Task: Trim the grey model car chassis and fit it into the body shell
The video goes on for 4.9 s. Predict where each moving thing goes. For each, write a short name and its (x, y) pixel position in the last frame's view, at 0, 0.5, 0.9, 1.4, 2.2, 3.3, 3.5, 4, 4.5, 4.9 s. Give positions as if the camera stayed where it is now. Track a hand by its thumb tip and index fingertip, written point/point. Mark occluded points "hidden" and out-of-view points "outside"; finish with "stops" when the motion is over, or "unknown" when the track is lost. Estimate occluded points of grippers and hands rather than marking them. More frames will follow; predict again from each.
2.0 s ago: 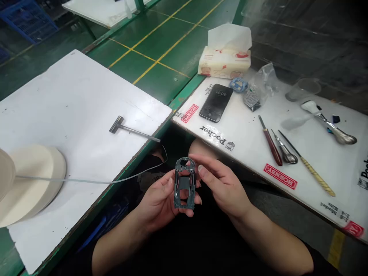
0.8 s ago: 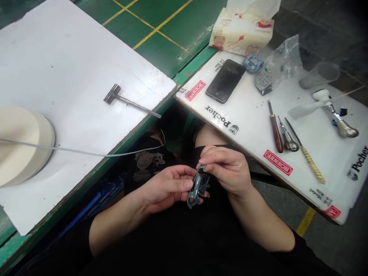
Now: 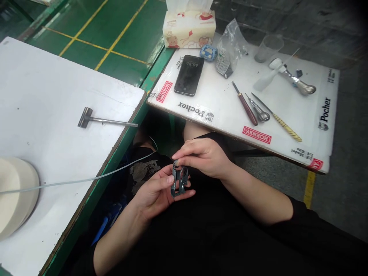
grey model car body shell: (179, 179) (180, 177) (180, 178) (180, 180) (151, 168) (156, 170) (154, 167) (154, 165) (156, 174) (155, 169)
flat file with dark red handle: (245, 104) (245, 104) (245, 104) (245, 104) (238, 109) (177, 166) (177, 165) (179, 165) stops
left hand: (177, 178)/(182, 169) (175, 174)/(182, 166) (178, 179)/(182, 166) (180, 180)/(184, 167) (141, 176)/(159, 151) (149, 179)/(161, 161) (149, 176)/(157, 157) (151, 174)/(156, 152) (148, 178)/(169, 167) (153, 181)/(159, 160)
right hand: (174, 164)/(170, 160) (175, 162)/(172, 157) (174, 165)/(170, 161) (174, 170)/(169, 163) (231, 118)/(233, 113) (199, 173)/(173, 157) (193, 172)/(171, 160) (193, 170)/(174, 164) unknown

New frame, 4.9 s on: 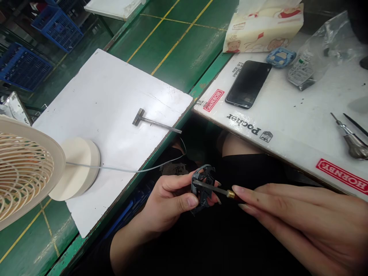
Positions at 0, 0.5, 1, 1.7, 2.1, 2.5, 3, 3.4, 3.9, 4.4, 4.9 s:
grey model car body shell: (203, 188) (201, 182) (201, 192) (200, 182) (198, 183) (200, 184) (203, 183) (202, 182) stops
flat file with dark red handle: (233, 195) (228, 195) (230, 193) (228, 193) (227, 194) (229, 193) (232, 193) (231, 190) (229, 190) stops
left hand: (200, 201)/(208, 179) (200, 196)/(205, 169) (199, 198)/(212, 184) (197, 196)/(204, 172) (197, 196)/(203, 171) (198, 195)/(208, 179) (200, 196)/(206, 175) (201, 193)/(208, 173) stops
right hand: (255, 205)/(228, 192) (244, 207)/(225, 190) (245, 200)/(222, 186) (239, 201)/(223, 191) (237, 198)/(221, 191) (239, 200)/(223, 192) (245, 199)/(225, 189) (240, 199)/(224, 190) (239, 199)/(224, 191) (237, 197)/(223, 190) (237, 197)/(221, 190)

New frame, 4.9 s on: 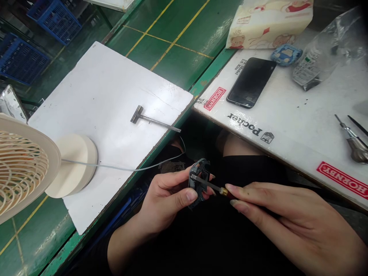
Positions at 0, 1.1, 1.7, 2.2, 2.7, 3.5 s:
grey model car body shell: (199, 181) (199, 182) (187, 174) (182, 173) (181, 172) (177, 176)
flat file with dark red handle: (227, 192) (227, 194) (224, 185) (212, 185) (207, 184) (205, 187)
left hand: (198, 193)/(207, 177) (198, 194)/(207, 176) (192, 191)/(189, 155) (193, 193)/(180, 154) (193, 189)/(181, 155) (183, 188)/(172, 159)
right hand: (235, 200)/(220, 192) (237, 200)/(220, 192) (241, 198)/(223, 184) (231, 201)/(209, 180) (227, 201)/(209, 182) (230, 213)/(214, 187)

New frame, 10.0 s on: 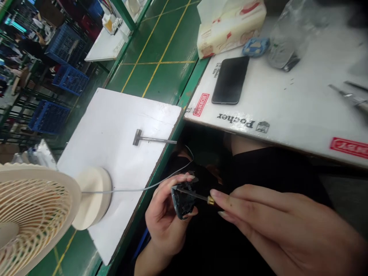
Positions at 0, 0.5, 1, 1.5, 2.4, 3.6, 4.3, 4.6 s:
grey model car body shell: (183, 200) (189, 196) (200, 184) (212, 188) (222, 205) (224, 207) (230, 212) (226, 207)
flat file with dark red handle: (213, 202) (221, 201) (334, 96) (321, 112) stops
left hand: (195, 207)/(179, 180) (198, 199)/(185, 178) (202, 181)/(200, 166) (212, 183)/(211, 169) (231, 208)/(217, 183) (235, 210)/(223, 190) (239, 216)/(228, 193) (230, 202)/(225, 187)
right hand: (236, 208)/(213, 192) (234, 212)/(209, 194) (326, 116)/(311, 105) (229, 181)/(223, 177) (225, 187)/(240, 200) (228, 207)/(228, 214) (234, 208)/(231, 214) (234, 201)/(228, 210)

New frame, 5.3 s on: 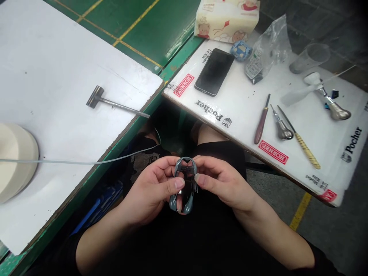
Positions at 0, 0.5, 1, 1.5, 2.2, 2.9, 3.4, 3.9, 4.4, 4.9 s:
grey model car body shell: (183, 186) (184, 181) (184, 178) (183, 174) (184, 175) (185, 177) (186, 177) (185, 176) (186, 176) (189, 178)
left hand: (189, 181)/(189, 167) (187, 175)/(188, 163) (188, 187)/(184, 163) (188, 182)/(182, 161) (188, 181)/(184, 163) (184, 171)/(186, 158) (190, 182)/(187, 162) (189, 179)/(186, 162) (189, 172)/(186, 161) (190, 173)/(190, 162)
right hand: (192, 179)/(186, 176) (191, 173)/(189, 177) (195, 174)/(191, 174) (204, 164)/(199, 179) (193, 179)/(198, 179) (193, 175)/(191, 171) (190, 178)/(194, 179) (191, 181)/(196, 179) (198, 172)/(195, 178) (197, 170)/(194, 169)

